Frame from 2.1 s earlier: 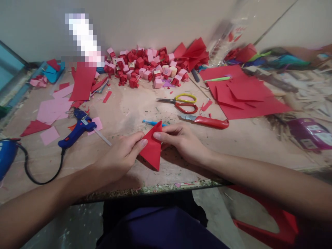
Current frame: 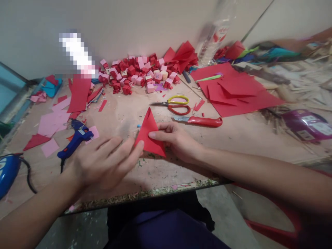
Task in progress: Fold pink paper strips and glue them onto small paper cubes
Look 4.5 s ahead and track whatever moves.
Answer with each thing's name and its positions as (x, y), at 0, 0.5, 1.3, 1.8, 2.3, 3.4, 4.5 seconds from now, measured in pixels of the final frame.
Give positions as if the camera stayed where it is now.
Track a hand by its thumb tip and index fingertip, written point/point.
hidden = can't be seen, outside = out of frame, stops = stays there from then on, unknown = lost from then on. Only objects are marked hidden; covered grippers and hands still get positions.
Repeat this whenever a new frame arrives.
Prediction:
folded red paper triangle: (149, 134) (148, 133) (149, 131) (149, 136) (149, 142) (151, 149) (148, 143)
left hand: (136, 161)/(147, 150) outside (146, 137)/(147, 141) (145, 136)/(141, 147) (143, 138)/(141, 148) (146, 142)/(144, 153) (142, 137)/(137, 150)
right hand: (148, 136)/(148, 135) (146, 133)/(147, 132) (146, 133)/(145, 133) (144, 140)/(145, 139) (145, 138)/(152, 143) (152, 123)/(152, 131) (145, 137)/(150, 147)

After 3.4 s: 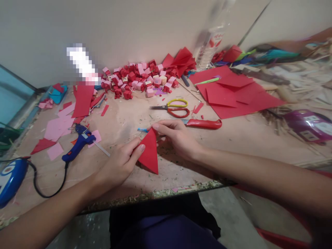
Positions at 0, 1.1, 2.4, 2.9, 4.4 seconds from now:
folded red paper triangle: (149, 151) (146, 146) (143, 140) (138, 136) (147, 138)
left hand: (145, 144)/(143, 155) (141, 140)/(136, 153) (136, 137)/(133, 150) (131, 133)/(129, 145) (135, 136)/(136, 130)
right hand: (150, 126)/(151, 134) (144, 140)/(149, 149) (142, 145)/(147, 156) (141, 146)/(141, 155) (146, 134)/(152, 144)

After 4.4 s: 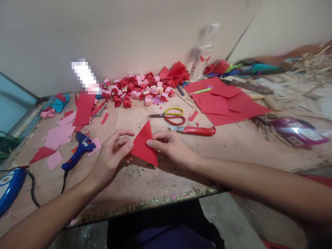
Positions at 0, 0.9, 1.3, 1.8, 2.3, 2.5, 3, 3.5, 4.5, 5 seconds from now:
folded red paper triangle: (145, 145) (138, 143) (136, 143) (133, 139) (130, 138) (131, 138) (140, 150) (143, 148) (135, 147) (140, 142)
left hand: (134, 143)/(135, 138) (136, 141)/(135, 149) (134, 140)/(134, 148) (131, 137)/(129, 145) (129, 137)/(128, 143) (129, 136)/(128, 143) (139, 147)/(136, 156) (137, 144)/(137, 154) (142, 150)/(137, 156) (135, 142)/(133, 143)
right hand: (144, 142)/(150, 151) (140, 151)/(142, 161) (139, 153)/(141, 163) (138, 154)/(142, 164) (138, 154)/(142, 163) (139, 154)/(144, 166) (141, 153)/(146, 161) (142, 146)/(149, 153) (139, 167)/(128, 143) (149, 150)/(141, 137)

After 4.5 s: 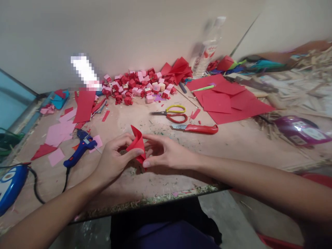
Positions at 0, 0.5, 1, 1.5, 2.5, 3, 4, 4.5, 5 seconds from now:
folded red paper triangle: (137, 145) (142, 140) (143, 138) (147, 133) (145, 140) (146, 140) (149, 141) (149, 147) (148, 153)
left hand: (144, 149)/(139, 155) (138, 140)/(135, 141) (136, 139)/(131, 126) (140, 152)/(148, 147) (138, 143)/(134, 133) (139, 140)/(138, 143) (140, 142)/(142, 147) (141, 144)/(139, 158) (145, 147)/(142, 159)
right hand: (141, 165)/(131, 141) (151, 148)/(143, 136) (148, 140)/(151, 143) (149, 138)/(147, 135) (143, 148)/(140, 144) (145, 142)/(143, 143) (145, 141)/(145, 143) (144, 148)/(143, 150) (143, 154)/(142, 156)

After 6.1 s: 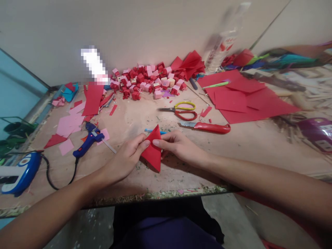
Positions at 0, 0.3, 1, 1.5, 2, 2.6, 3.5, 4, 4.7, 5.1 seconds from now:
folded red paper triangle: (153, 149) (154, 150) (155, 156) (155, 158) (153, 152) (152, 145) (145, 138) (142, 132) (135, 129) (134, 128)
left hand: (151, 140)/(149, 150) (151, 142)/(150, 151) (153, 145)/(150, 155) (154, 147)/(148, 158) (151, 143)/(148, 155) (147, 138)/(144, 150) (141, 131)/(137, 143) (137, 127)/(134, 139) (129, 122)/(128, 134) (127, 122)/(127, 132)
right hand: (149, 143)/(153, 152) (151, 138)/(155, 151) (153, 135)/(161, 151) (156, 131)/(166, 148) (152, 139)/(161, 154) (150, 144)/(154, 157) (147, 153)/(148, 163) (147, 151)/(151, 164) (150, 148)/(153, 161) (150, 146)/(154, 157)

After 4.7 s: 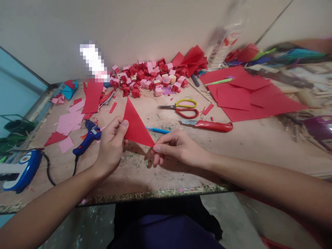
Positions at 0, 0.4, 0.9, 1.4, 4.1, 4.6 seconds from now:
folded red paper triangle: (135, 127) (133, 126) (140, 126) (157, 139) (154, 133) (154, 133)
left hand: (128, 120)/(127, 131) (127, 120)/(126, 130) (134, 123)/(135, 132) (138, 139)/(152, 131) unknown
right hand: (149, 147)/(153, 159) (150, 144)/(154, 155) (152, 140)/(153, 154) (157, 130)/(160, 140) (155, 141)/(152, 138) (154, 141)/(153, 138)

